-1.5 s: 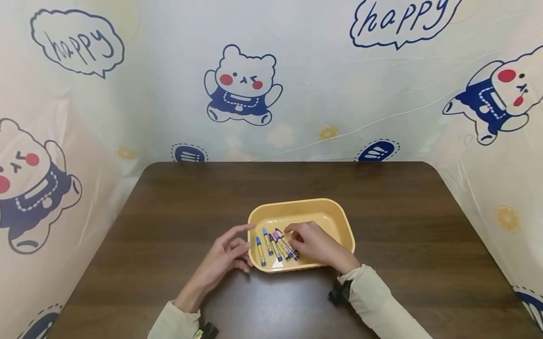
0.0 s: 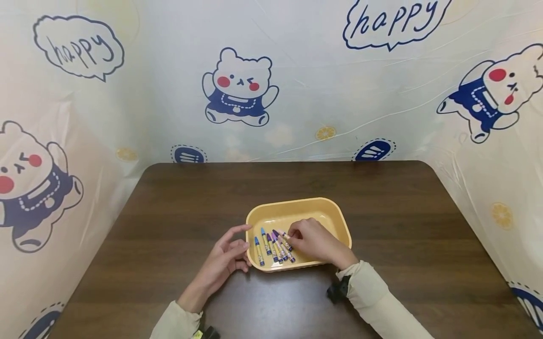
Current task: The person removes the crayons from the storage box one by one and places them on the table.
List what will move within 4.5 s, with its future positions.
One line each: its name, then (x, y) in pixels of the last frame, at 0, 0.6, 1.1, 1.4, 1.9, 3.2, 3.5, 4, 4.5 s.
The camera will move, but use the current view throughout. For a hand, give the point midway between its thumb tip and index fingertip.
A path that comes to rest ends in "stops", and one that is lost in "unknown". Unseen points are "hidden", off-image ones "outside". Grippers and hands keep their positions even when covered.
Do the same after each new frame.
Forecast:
pale peach crayon: (289, 241) (304, 230) (324, 221) (344, 217) (364, 229) (367, 234) stops
right hand: (280, 240) (294, 231) (316, 226) (336, 221) (357, 231) (361, 239) (360, 228) (305, 229) (274, 246)

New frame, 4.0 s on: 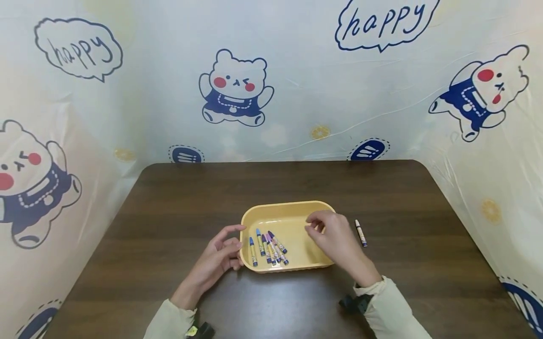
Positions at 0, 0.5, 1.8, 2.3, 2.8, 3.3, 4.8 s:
dark blue crayon: (277, 242) (277, 242) (280, 237) (287, 225) (291, 221) (344, 214) (367, 231)
right hand: (300, 226) (269, 244) (273, 241) (280, 230) (283, 224) (335, 215) (362, 231)

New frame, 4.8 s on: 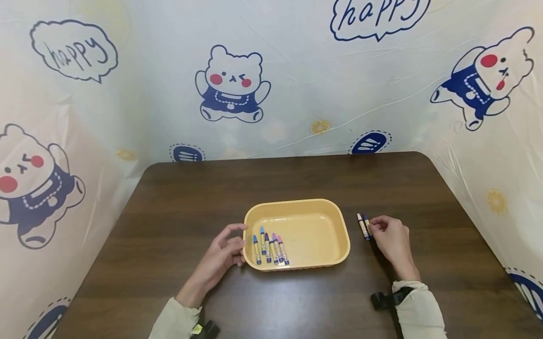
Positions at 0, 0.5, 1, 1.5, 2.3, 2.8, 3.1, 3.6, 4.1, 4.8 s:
pink crayon: (283, 250) (283, 250) (283, 250) (283, 250) (283, 250) (283, 250) (283, 250) (280, 251) (284, 244) (285, 240)
right hand: (363, 225) (364, 224) (365, 224) (359, 226) (356, 229) (342, 218) (303, 227) (277, 252) (281, 250) (278, 243)

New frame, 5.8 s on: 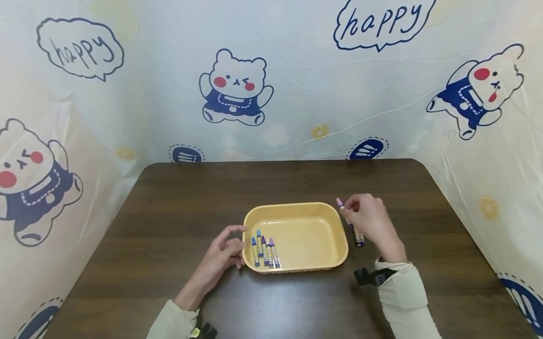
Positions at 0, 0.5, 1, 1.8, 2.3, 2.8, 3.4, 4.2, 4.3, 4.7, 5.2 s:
pink crayon: (344, 209) (367, 221) (366, 230) stops
light purple crayon: (275, 252) (275, 252) (275, 252) (275, 252) (275, 252) (275, 252) (275, 254) (283, 253) (283, 253) (284, 248) (298, 235)
cream white crayon: (270, 254) (270, 254) (270, 254) (270, 254) (270, 254) (270, 254) (270, 254) (279, 253) (279, 253) (268, 233) (268, 233)
right hand: (336, 211) (360, 223) (359, 228) (360, 223) (354, 207) (306, 215) (263, 252) (270, 249) (270, 247) (277, 244) (291, 237)

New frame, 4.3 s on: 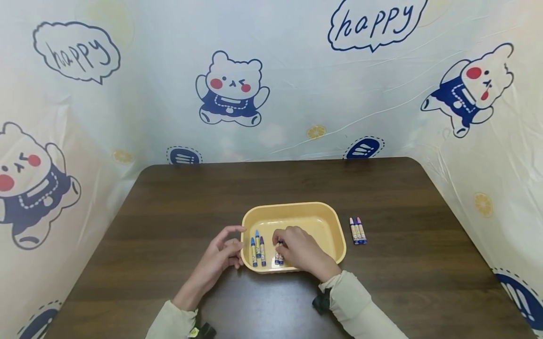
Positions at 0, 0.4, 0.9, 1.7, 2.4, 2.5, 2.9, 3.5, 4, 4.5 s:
yellow plastic storage box: (293, 237) (293, 237) (293, 237) (281, 224) (271, 219) (271, 219) (272, 219) (276, 222) (277, 223) (279, 225)
light purple crayon: (281, 252) (282, 248) (295, 235) (298, 215) (364, 201) (368, 205) (372, 219) (366, 229) stops
cream white crayon: (277, 252) (265, 234) stops
left hand: (235, 237) (235, 237) (235, 237) (229, 234) (218, 224) (219, 224) (219, 225) (222, 225) stops
right hand: (268, 247) (275, 243) (289, 236) (291, 217) (356, 202) (361, 206) (366, 220) (360, 227) stops

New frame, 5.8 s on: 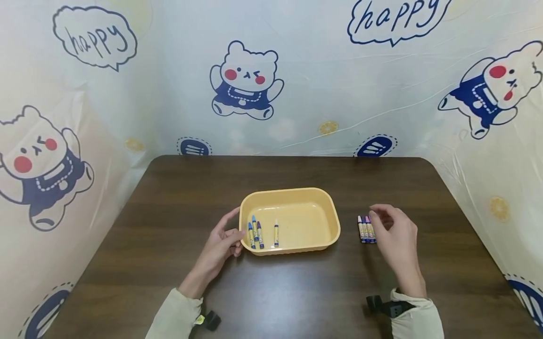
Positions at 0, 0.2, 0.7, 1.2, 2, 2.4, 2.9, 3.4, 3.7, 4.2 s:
cream white crayon: (277, 233) (277, 233) (277, 233) (276, 233) (283, 234) (284, 228) (282, 221) (287, 211) (291, 207) (295, 211)
right hand: (364, 211) (346, 207) (291, 208) (269, 228) (278, 235) (276, 230) (274, 224) (277, 214) (281, 209) (287, 214)

